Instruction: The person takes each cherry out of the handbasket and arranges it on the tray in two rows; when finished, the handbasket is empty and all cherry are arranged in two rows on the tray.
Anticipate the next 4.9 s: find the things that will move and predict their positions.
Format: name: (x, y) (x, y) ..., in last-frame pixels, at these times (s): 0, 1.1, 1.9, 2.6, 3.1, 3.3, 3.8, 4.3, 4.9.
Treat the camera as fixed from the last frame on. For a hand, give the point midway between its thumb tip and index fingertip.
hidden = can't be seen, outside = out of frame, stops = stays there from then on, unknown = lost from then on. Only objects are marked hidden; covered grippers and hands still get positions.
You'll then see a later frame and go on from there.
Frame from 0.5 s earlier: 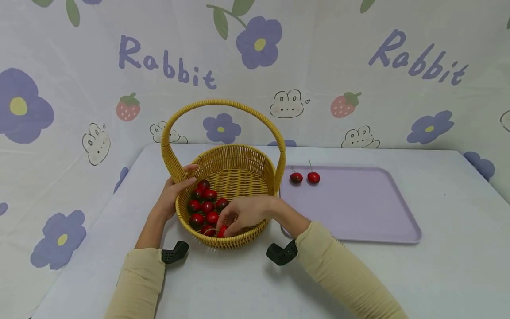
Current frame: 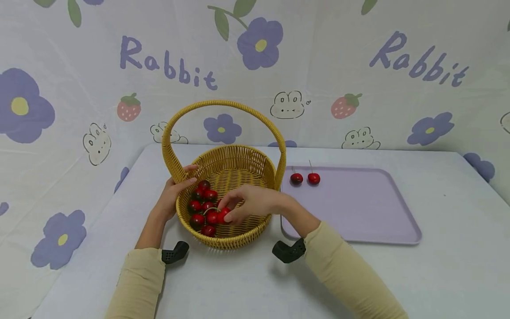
red cherry with stem: (226, 216) (259, 196) (294, 170) (322, 153) (331, 158) (331, 161) (331, 171) (331, 178) (330, 178)
right hand: (231, 211) (262, 193) (295, 167) (320, 152) (328, 155) (330, 158) (330, 167) (328, 173) (328, 172)

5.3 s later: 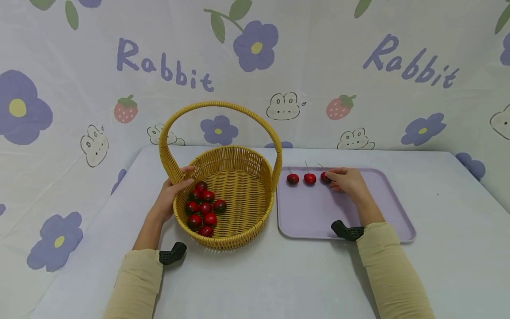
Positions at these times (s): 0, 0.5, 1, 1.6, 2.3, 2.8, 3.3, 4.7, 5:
right hand: (325, 172) (325, 172) (325, 172) (347, 144) (339, 127) (289, 152) (247, 179) (213, 223) (213, 226)

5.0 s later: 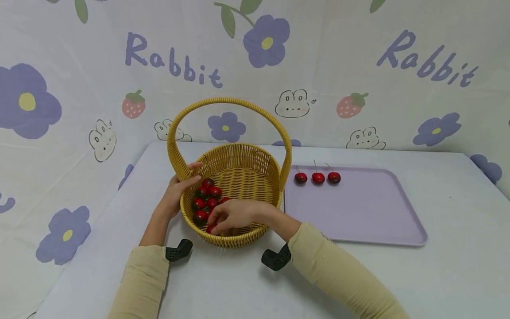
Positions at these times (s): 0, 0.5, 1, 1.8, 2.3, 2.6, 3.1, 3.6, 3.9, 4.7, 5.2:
red cherry with stem: (213, 228) (219, 210) (225, 204) (254, 180) (300, 153) (328, 141) (351, 146) (354, 167) (352, 175) stops
right hand: (220, 224) (223, 207) (226, 201) (255, 178) (299, 152) (324, 139) (346, 143) (348, 163) (347, 170) (345, 173) (352, 169)

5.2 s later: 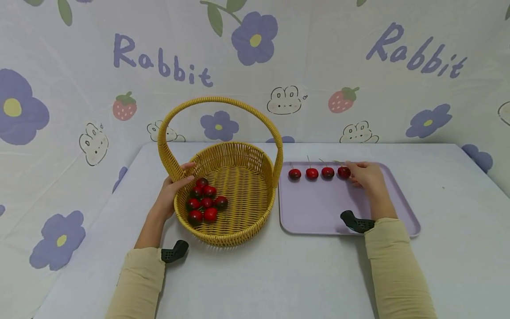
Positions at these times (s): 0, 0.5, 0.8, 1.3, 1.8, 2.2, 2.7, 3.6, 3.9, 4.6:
right hand: (345, 164) (361, 137) (361, 124) (343, 124) (294, 152) (256, 169) (235, 177) (223, 191) (222, 197) (225, 204)

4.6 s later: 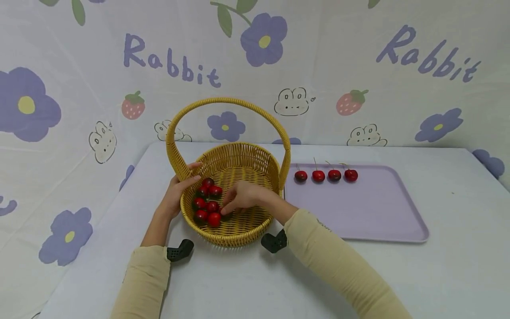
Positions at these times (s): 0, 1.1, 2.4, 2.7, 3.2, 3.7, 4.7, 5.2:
red cherry with stem: (226, 210) (223, 197) (294, 185) (312, 172) (340, 155) (347, 155) (368, 171) (368, 176)
right hand: (231, 204) (229, 193) (293, 184) (311, 172) (336, 154) (344, 152) (361, 167) (360, 172)

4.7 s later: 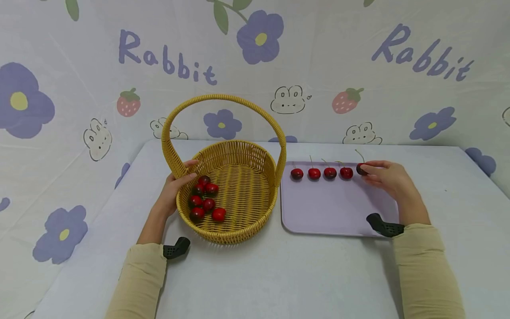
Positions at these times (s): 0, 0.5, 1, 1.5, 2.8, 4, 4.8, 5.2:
right hand: (357, 165) (356, 169) (357, 169) (358, 168) (402, 131) (330, 141) (262, 177) (241, 184)

